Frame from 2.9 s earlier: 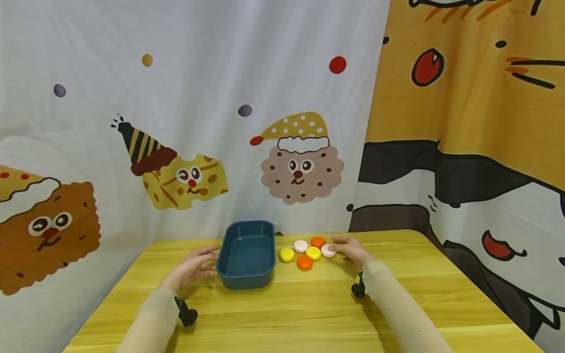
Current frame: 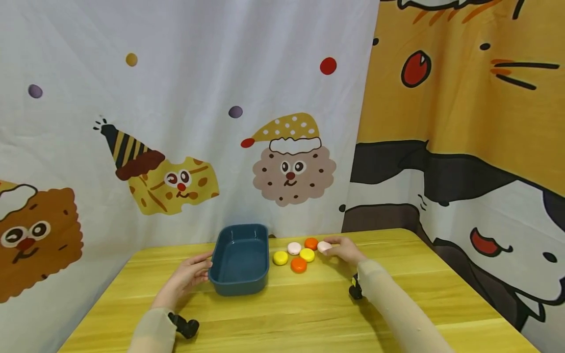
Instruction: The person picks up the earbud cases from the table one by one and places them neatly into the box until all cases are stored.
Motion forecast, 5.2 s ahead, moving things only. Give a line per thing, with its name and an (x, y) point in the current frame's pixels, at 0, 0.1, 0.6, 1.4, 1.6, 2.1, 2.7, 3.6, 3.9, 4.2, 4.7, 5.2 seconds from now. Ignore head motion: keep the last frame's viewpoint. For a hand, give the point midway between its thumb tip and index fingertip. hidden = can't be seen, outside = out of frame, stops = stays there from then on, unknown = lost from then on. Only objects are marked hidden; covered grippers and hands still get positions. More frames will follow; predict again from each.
pale pink round earbud case: (324, 247) (324, 246) (323, 243) (322, 233) (320, 230) (313, 230) (304, 227) (294, 223) (290, 221) (287, 221) (280, 226) (275, 223)
right hand: (325, 248) (325, 247) (324, 245) (323, 234) (321, 231) (314, 231) (303, 228) (293, 224) (290, 223) (287, 222) (280, 226) (275, 224)

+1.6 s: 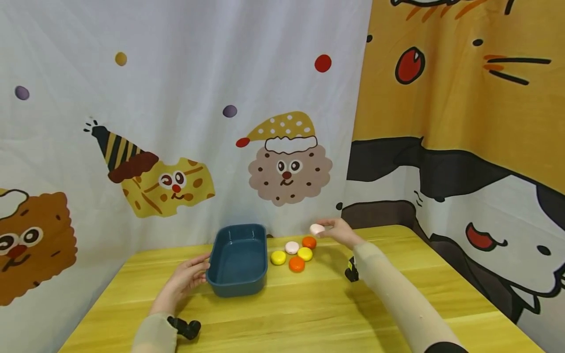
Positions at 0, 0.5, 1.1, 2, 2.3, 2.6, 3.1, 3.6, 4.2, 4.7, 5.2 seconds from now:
pale pink round earbud case: (317, 228) (310, 229) (301, 226) (291, 222) (287, 221) (284, 221) (278, 226) (272, 223) (271, 219) (265, 217) (259, 219)
right hand: (318, 230) (311, 230) (301, 228) (291, 224) (287, 222) (284, 222) (277, 226) (272, 224) (270, 220) (265, 218) (258, 219)

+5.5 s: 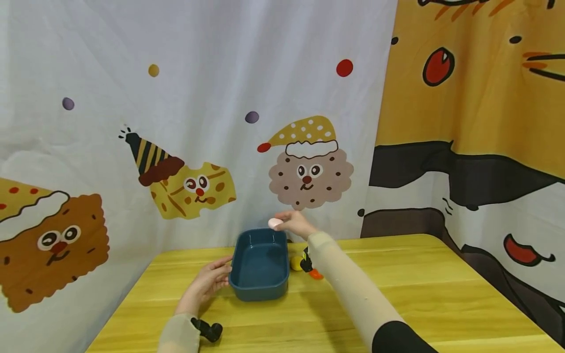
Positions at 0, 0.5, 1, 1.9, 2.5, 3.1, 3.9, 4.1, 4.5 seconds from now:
pale pink round earbud case: (275, 224) (273, 225) (268, 228) (262, 229) (259, 229) (254, 235) (252, 249) stops
right hand: (275, 223) (272, 225) (268, 228) (262, 229) (259, 229) (253, 235) stops

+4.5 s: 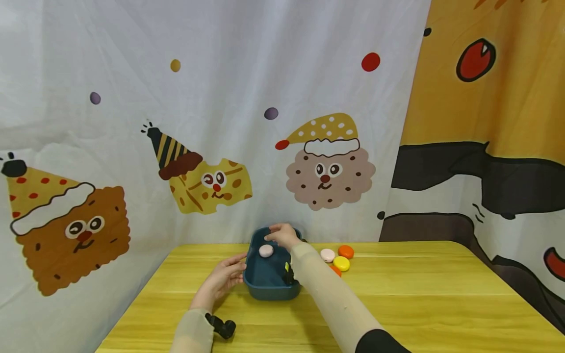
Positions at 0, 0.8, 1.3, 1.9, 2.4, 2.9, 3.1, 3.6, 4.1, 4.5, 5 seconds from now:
right hand: (267, 234) (271, 223) (289, 226) (322, 231) (343, 237) (344, 254) (344, 257) (342, 260) (341, 263) stops

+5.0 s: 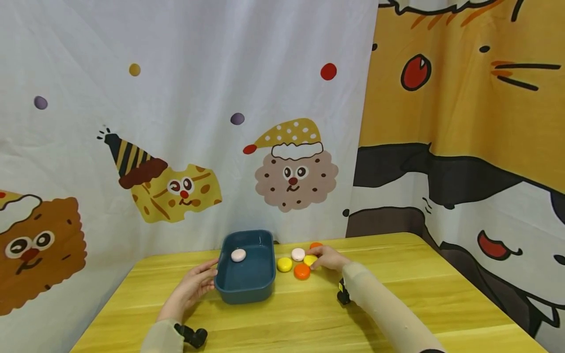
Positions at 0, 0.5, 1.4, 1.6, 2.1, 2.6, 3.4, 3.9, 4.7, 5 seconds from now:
yellow round earbud case: (311, 260) (311, 260) (313, 254) (312, 250) (310, 244) (308, 242) (302, 236) (301, 234) (293, 229) (292, 228)
right hand: (309, 262) (309, 263) (312, 255) (312, 252) (309, 245) (309, 243) (302, 238) (300, 235) (293, 230) (291, 230)

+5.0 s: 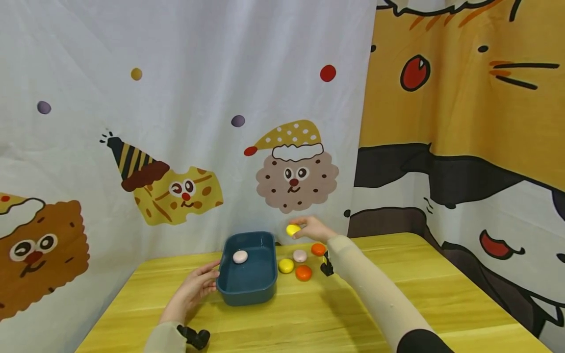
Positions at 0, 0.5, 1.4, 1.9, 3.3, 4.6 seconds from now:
yellow round earbud case: (293, 229) (291, 229) (282, 228) (277, 232) (268, 232) (257, 235)
right hand: (292, 231) (290, 231) (281, 230) (274, 233) (266, 233) (255, 235)

